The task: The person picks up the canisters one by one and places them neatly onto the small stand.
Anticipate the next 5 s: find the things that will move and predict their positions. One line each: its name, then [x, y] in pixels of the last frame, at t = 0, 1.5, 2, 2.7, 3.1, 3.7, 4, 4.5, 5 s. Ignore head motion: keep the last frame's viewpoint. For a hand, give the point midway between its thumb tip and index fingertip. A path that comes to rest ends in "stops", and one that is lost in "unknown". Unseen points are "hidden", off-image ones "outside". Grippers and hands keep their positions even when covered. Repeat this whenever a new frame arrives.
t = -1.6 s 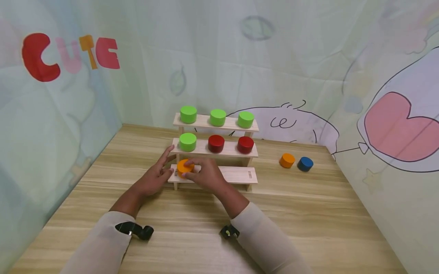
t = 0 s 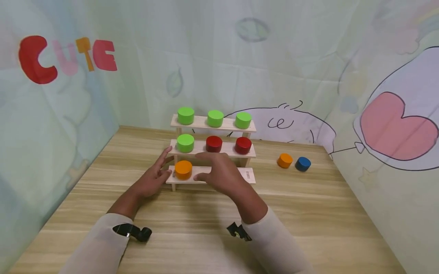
orange round canister: [285, 161] [285, 161] [285, 161] [285, 161] [284, 161] [284, 160] [284, 160] [284, 157] [283, 150]
right hand: [187, 166] [257, 125] [268, 134] [275, 153] [274, 157] [273, 158] [273, 158] [275, 153] [274, 145]

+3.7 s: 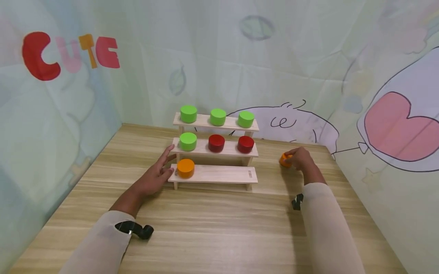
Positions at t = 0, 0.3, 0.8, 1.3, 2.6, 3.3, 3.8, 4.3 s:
orange round canister: [287, 160] [286, 160] [287, 157] [286, 149] [275, 127] [252, 128] [236, 139] [222, 153]
right hand: [275, 158] [276, 157] [277, 153] [276, 145] [265, 124] [242, 127] [227, 141] [214, 152]

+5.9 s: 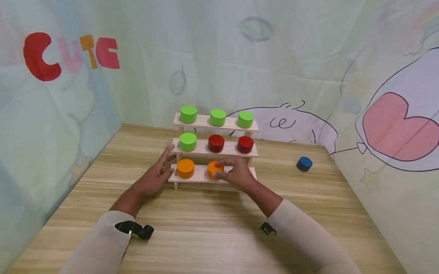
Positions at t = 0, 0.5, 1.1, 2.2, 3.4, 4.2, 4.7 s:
right hand: [206, 170] [207, 170] [217, 169] [258, 152] [292, 149] [293, 161] [292, 160]

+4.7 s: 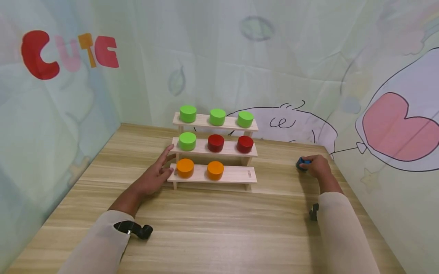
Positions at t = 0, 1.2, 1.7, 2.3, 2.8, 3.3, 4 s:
blue round canister: [303, 164] [300, 148] [293, 139] [278, 135] [263, 140] [254, 152] [247, 167]
right hand: [292, 160] [289, 145] [282, 137] [269, 134] [257, 140] [248, 151] [237, 164]

